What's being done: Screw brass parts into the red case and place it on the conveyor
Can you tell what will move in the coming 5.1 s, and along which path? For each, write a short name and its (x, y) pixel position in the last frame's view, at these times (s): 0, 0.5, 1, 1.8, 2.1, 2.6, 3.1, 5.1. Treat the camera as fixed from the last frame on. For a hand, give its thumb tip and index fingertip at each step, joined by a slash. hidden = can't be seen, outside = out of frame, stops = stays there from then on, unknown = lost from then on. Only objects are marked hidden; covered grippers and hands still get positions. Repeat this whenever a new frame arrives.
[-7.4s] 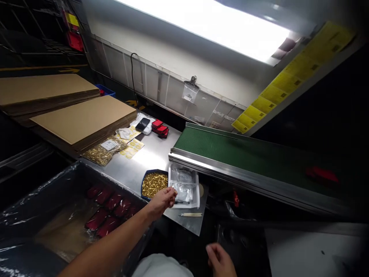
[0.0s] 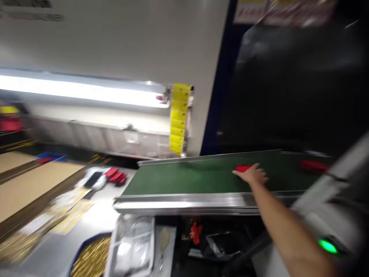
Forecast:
red and black plastic case: (243, 168) outside outside outside outside outside outside outside
wooden brush: (164, 241) (164, 241) (164, 241) (167, 235) (176, 234) outside outside (163, 237)
right hand: (236, 165)/(261, 164) outside/(123, 250) outside (167, 231)/(175, 233) (173, 236)/(176, 238) outside outside (158, 237)/(160, 238)

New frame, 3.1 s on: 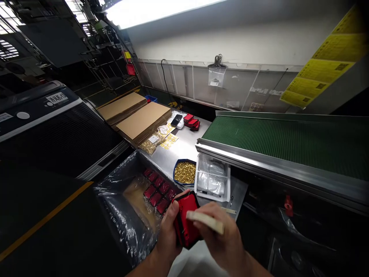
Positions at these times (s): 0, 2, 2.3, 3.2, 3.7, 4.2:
red and black plastic case: (187, 219) (197, 217) (203, 215) (198, 226) (202, 227) (207, 228)
wooden brush: (205, 222) (235, 185) stops
left hand: (177, 200)/(189, 196) (210, 249)/(201, 196) (222, 252)/(207, 194) (209, 246)/(203, 203) (208, 239)/(207, 204) (217, 249)/(210, 204)
right hand: (197, 227)/(194, 219) (238, 184)/(237, 186) (214, 226)/(209, 195) (236, 190)/(234, 195) (234, 196)/(236, 196) (244, 197)/(240, 200)

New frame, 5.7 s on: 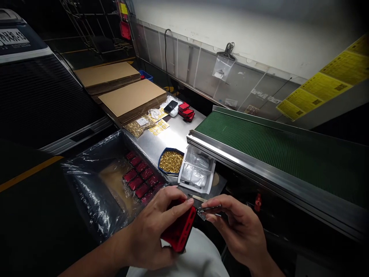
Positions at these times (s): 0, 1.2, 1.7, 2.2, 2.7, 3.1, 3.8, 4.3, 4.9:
red and black plastic case: (180, 226) (181, 221) (180, 222) (179, 226) (172, 234) (163, 233) (170, 228) (167, 235) (171, 234)
small metal clippers: (209, 209) (214, 198) (209, 203) (216, 193) (206, 210) (208, 213) (181, 208) (168, 214) (173, 214)
left hand: (173, 238)/(193, 201) (189, 237)/(189, 194) (189, 240)/(188, 196) (192, 258)/(187, 201) (175, 250)/(174, 204) (163, 209)/(161, 209) (159, 193)/(178, 200) (155, 195)/(177, 201) (160, 193)/(181, 200)
right hand: (210, 219)/(210, 206) (215, 203)/(216, 196) (211, 208)/(211, 199) (215, 197)/(217, 190) (205, 209)/(206, 207) (206, 215)/(208, 215) (181, 214)/(180, 212) (170, 219)/(169, 217) (177, 219)/(176, 222)

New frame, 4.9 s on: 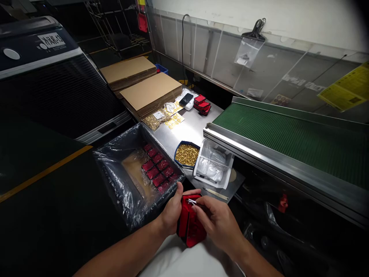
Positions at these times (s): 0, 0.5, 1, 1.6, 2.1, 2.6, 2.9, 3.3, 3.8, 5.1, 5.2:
red and black plastic case: (191, 221) (195, 225) (196, 225) (208, 207) (209, 212) (209, 215) (209, 216) (207, 205) (221, 210) (195, 213) (194, 214)
small metal clippers: (193, 202) (196, 204) (206, 198) (223, 183) (219, 186) (216, 186) (214, 183) (229, 189) (246, 182) hidden hidden
left hand: (179, 182)/(199, 191) (185, 182)/(208, 195) (186, 182)/(208, 201) (197, 192)/(202, 185) (213, 214)/(213, 201) (210, 220)/(211, 202) (217, 234)/(212, 207) (206, 217)/(198, 197) (215, 237)/(205, 210) (185, 193)/(204, 188) (184, 193)/(202, 188)
right hand: (197, 208)/(196, 210) (199, 209)/(194, 200) (209, 207)/(206, 199) (229, 184)/(220, 193) (224, 185)/(217, 196) (223, 185)/(217, 197) (219, 181)/(214, 193) (233, 186)/(224, 190) (254, 184)/(238, 189) (225, 186)/(226, 186) (224, 187)/(225, 184)

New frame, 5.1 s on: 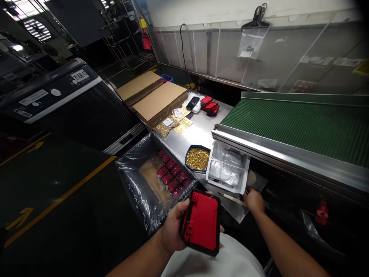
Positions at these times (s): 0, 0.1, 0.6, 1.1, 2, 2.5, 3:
red and black plastic case: (201, 222) (200, 222) (206, 215) (207, 218) (207, 182) (207, 188) (184, 209)
left hand: (190, 200)/(211, 194) (189, 201)/(209, 195) (210, 237)/(210, 193) (202, 233)/(214, 199) (190, 177)/(192, 169) (189, 185)/(189, 172) (177, 196)/(181, 186)
right hand: (243, 190)/(245, 189) (242, 191)/(244, 188) (232, 199)/(227, 196) (215, 198)/(213, 198) (220, 177)/(199, 178) (221, 182)/(203, 181) (210, 181)/(209, 184)

